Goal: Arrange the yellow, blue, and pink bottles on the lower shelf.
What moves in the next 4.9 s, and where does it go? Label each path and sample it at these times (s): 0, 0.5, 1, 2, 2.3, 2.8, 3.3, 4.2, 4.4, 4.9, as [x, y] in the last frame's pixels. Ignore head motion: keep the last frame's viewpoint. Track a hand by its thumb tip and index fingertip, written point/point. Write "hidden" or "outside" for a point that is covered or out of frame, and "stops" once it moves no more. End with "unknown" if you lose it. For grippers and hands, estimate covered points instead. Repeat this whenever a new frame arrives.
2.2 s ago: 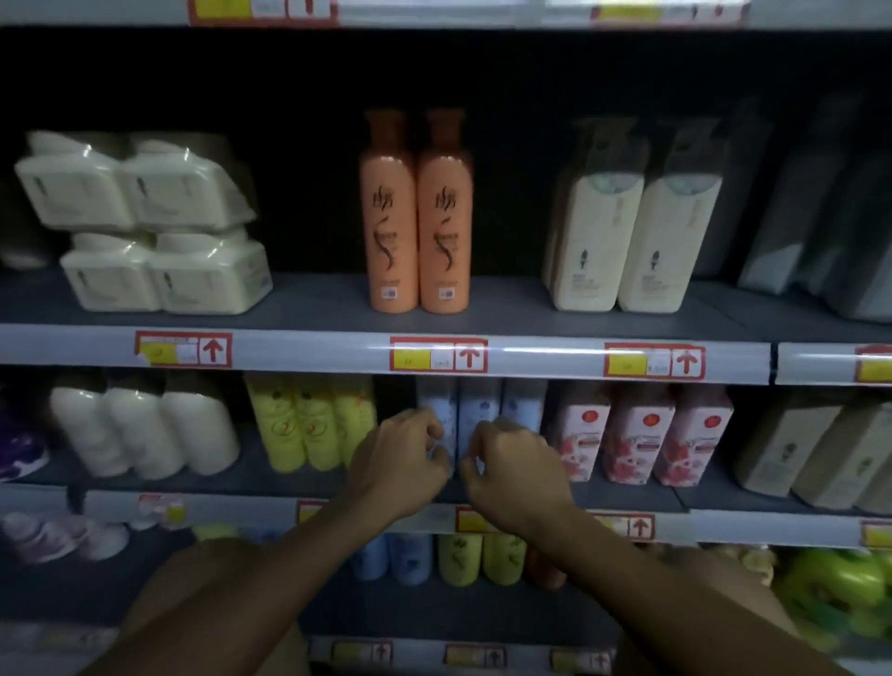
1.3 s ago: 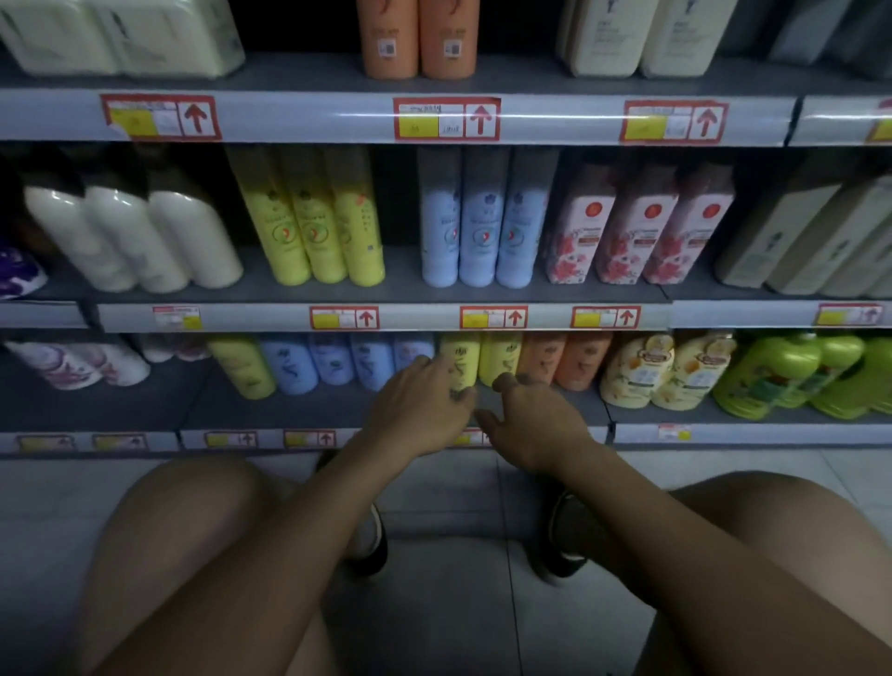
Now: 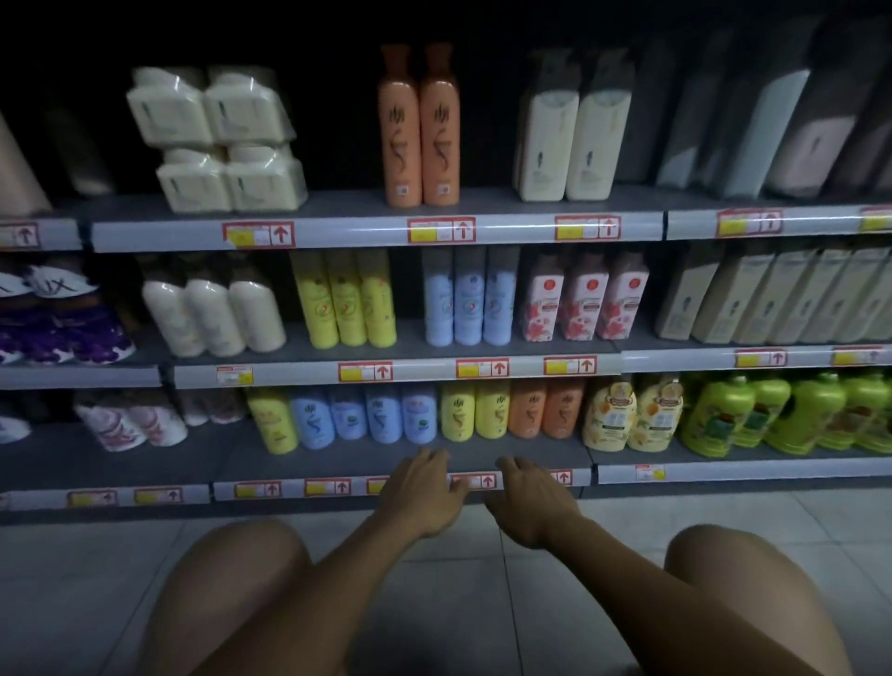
left hand: [465, 477]/[447, 459] [467, 446]/[455, 425] [530, 363]/[518, 339] [555, 323]/[529, 297] [553, 324]/[528, 299] [552, 324]/[527, 299] [505, 332]/[489, 317] [445, 328]/[429, 316] stops
right hand: [484, 488]/[500, 461] [492, 449]/[507, 429] [579, 355]/[593, 340] [593, 328]/[617, 297] [589, 326]/[616, 295] [586, 327]/[620, 293] [567, 326]/[601, 313] [491, 328]/[513, 312] stops

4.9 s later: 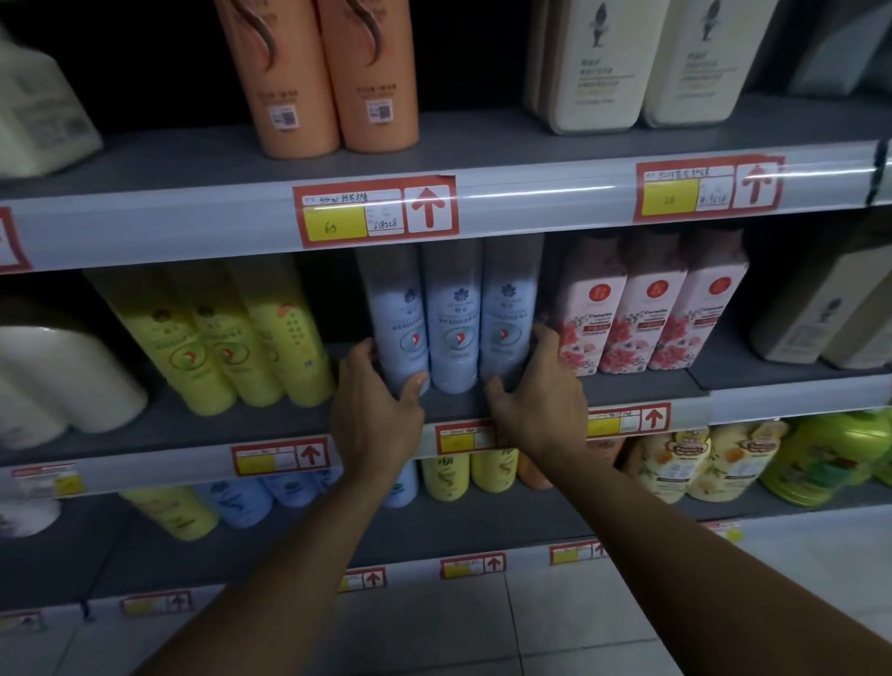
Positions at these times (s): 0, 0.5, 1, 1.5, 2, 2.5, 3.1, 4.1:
left hand: [422, 370]/[379, 343] [427, 369]/[379, 335] [418, 386]/[365, 330] [317, 448]/[279, 403] [258, 436]/[234, 412] [144, 432]/[123, 413] [163, 417]/[132, 384] [212, 389]/[166, 362]
right hand: [490, 377]/[528, 333] [483, 373]/[523, 330] [491, 382]/[533, 330] [455, 433]/[477, 381] [356, 436]/[383, 393] [282, 419]/[312, 385] [271, 396]/[319, 358] [265, 387]/[316, 353]

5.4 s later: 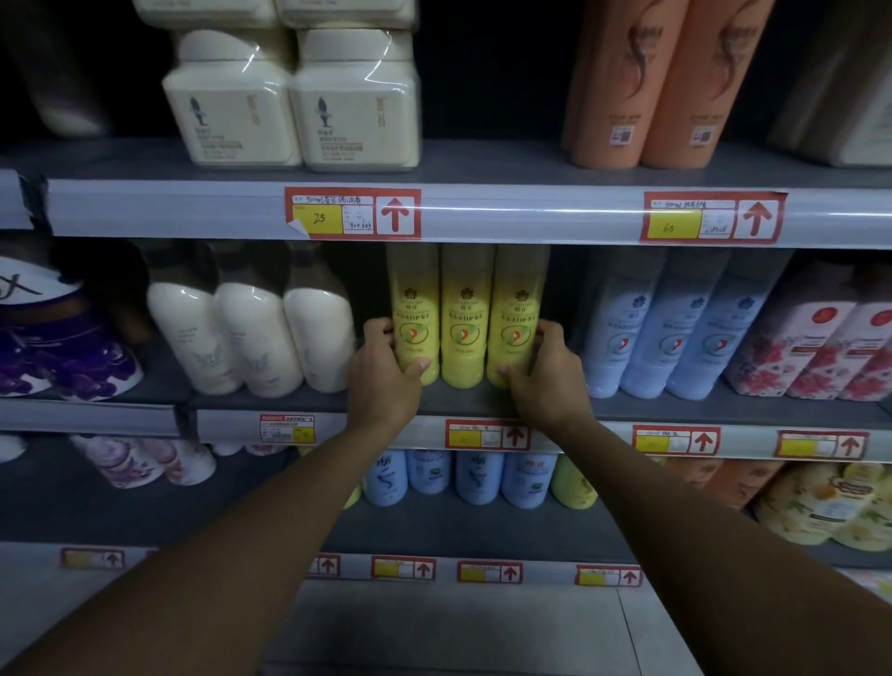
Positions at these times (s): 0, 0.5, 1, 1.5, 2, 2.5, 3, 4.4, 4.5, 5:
left hand: [427, 360]/[399, 324] [427, 360]/[398, 322] [393, 358]/[375, 332] [254, 360]/[251, 356] [206, 383]/[154, 367] [264, 380]/[163, 334] [267, 367]/[184, 336] [229, 374]/[185, 348] stops
right hand: [502, 367]/[530, 324] [501, 367]/[528, 326] [500, 359]/[513, 353] [327, 386]/[355, 357] [303, 382]/[355, 344] [299, 375]/[356, 326] [302, 374]/[354, 324] [315, 376]/[351, 325] stops

